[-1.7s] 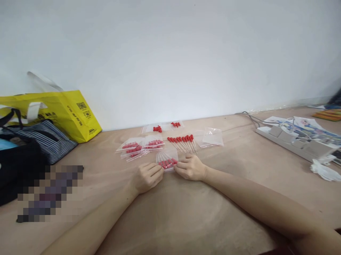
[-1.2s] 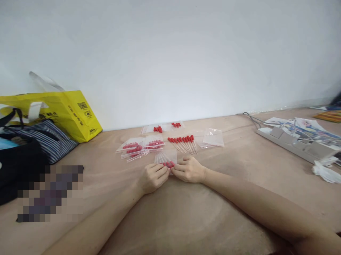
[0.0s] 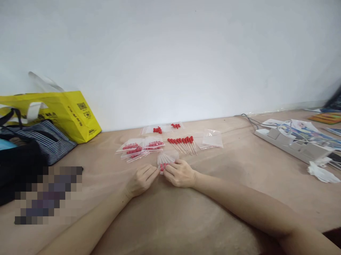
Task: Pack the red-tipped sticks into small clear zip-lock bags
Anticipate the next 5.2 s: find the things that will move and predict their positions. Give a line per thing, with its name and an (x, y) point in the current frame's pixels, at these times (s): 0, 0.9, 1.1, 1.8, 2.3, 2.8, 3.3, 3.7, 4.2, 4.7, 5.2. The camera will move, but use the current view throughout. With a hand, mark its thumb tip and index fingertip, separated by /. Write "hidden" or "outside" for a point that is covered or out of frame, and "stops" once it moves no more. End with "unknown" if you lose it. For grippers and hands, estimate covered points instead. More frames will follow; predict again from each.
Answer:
clear zip-lock bag of red-tipped sticks: (166, 162) (173, 166) (190, 146) (206, 139) stops
clear zip-lock bag: (212, 139) (212, 139) (212, 139) (213, 138) (213, 138) (182, 175) (176, 176) (171, 173) stops
red-tipped stick: (193, 145) (193, 145) (193, 145) (193, 145) (193, 145) (193, 145) (193, 145) (193, 143) (195, 139) (197, 152) (194, 154)
left hand: (157, 172)/(162, 172) (162, 166)/(160, 162) (164, 170)/(162, 165) (168, 175)/(169, 172) (168, 176)/(170, 173) (149, 158)/(151, 153) (165, 170)/(168, 165) (163, 180)/(170, 169) (169, 186)/(171, 169) stops
right hand: (164, 173)/(168, 175) (186, 164)/(187, 165) (202, 146)/(202, 147) (212, 138)/(213, 136) (219, 133)/(219, 134) (172, 161)/(171, 161) (174, 161)/(176, 159) (191, 140)/(193, 137) (191, 132)/(192, 131) (199, 148)/(202, 142) (196, 149)/(199, 144)

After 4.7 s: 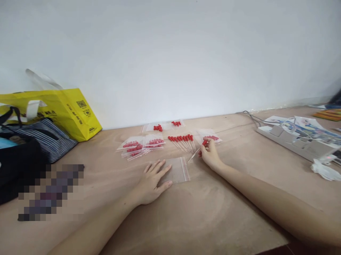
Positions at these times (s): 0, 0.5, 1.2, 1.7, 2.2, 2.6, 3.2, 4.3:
red-tipped stick: (198, 150) (194, 153) (181, 168) (173, 173) (178, 171) (175, 171) stops
red-tipped stick: (193, 142) (193, 142) (193, 142) (193, 142) (193, 142) (193, 142) (192, 141) (192, 158)
right hand: (200, 146)/(203, 140) (197, 147)/(200, 142) (186, 168)/(183, 165) (179, 172)/(176, 169) (188, 167)/(187, 165) (193, 154)/(191, 155) (193, 137)/(192, 137) (199, 148)/(201, 148)

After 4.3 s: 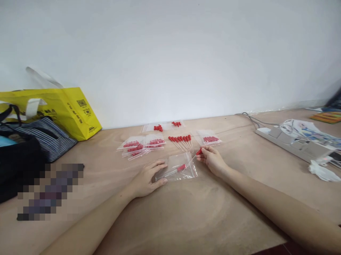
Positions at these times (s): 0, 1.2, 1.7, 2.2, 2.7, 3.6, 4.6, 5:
red-tipped stick: (193, 158) (180, 171) (175, 170) (176, 171) (172, 169) (172, 174) (174, 172) (174, 172)
red-tipped stick: (191, 142) (191, 142) (191, 142) (191, 142) (191, 142) (190, 143) (204, 151) (198, 154)
right hand: (200, 148)/(201, 148) (189, 171)/(186, 168) (184, 169)/(178, 166) (186, 168)/(184, 168) (182, 165)/(185, 168) (188, 138)/(190, 137) (206, 143)/(206, 139) (201, 147)/(203, 143)

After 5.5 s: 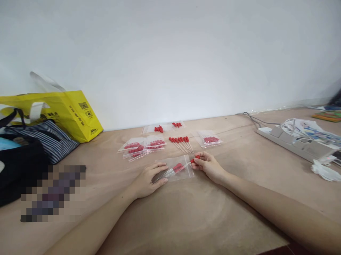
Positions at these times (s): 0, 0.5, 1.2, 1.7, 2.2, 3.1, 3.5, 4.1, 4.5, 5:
red-tipped stick: (186, 164) (176, 171) (173, 173) (173, 172) (172, 172) hidden hidden hidden hidden hidden
red-tipped stick: (189, 144) (189, 144) (189, 144) (189, 144) (190, 148) (192, 159) (180, 168) (176, 170) (174, 173) (174, 173)
right hand: (192, 160)/(196, 157) (187, 170)/(187, 167) (184, 169)/(185, 168) (190, 143)/(191, 144) unknown

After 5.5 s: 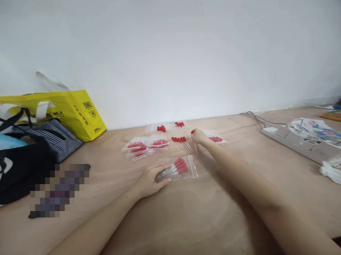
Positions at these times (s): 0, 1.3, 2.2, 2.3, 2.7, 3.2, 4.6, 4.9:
clear zip-lock bag: (178, 169) (177, 168) (175, 169) (175, 169) (176, 166) (172, 164) (172, 161) (172, 159)
red-tipped stick: hidden (190, 166) (176, 174) (175, 175) hidden hidden hidden hidden
left hand: (170, 179)/(172, 167) (170, 177)/(172, 165) (170, 177)/(172, 164) (170, 177)/(172, 163) (158, 165)/(165, 159) (167, 177)/(177, 174) (167, 172)/(168, 174) (167, 170)/(168, 173)

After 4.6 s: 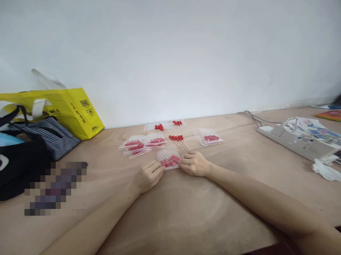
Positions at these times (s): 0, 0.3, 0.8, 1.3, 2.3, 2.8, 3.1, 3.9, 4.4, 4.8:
clear zip-lock bag: (168, 159) (169, 157) (169, 156) (168, 158) (203, 134) stops
clear zip-lock bag: hidden hidden hidden hidden hidden hidden hidden (182, 148) (170, 166) (170, 168)
left hand: (164, 169)/(165, 172) (164, 168)/(165, 171) (165, 168)/(169, 169) (161, 169)/(165, 169) (163, 171)/(167, 170) (164, 171)/(167, 172) (164, 170)/(167, 171) (154, 161)/(155, 151) (166, 172)/(172, 164) (170, 177)/(168, 174)
right hand: (180, 166)/(183, 168) (178, 165)/(179, 166) (170, 168)/(174, 169) (182, 163)/(183, 165) (210, 136)/(212, 138) (215, 141)/(211, 138) (206, 145)/(202, 145) (187, 155)/(181, 158) (184, 154)/(179, 155) (181, 140)/(182, 139)

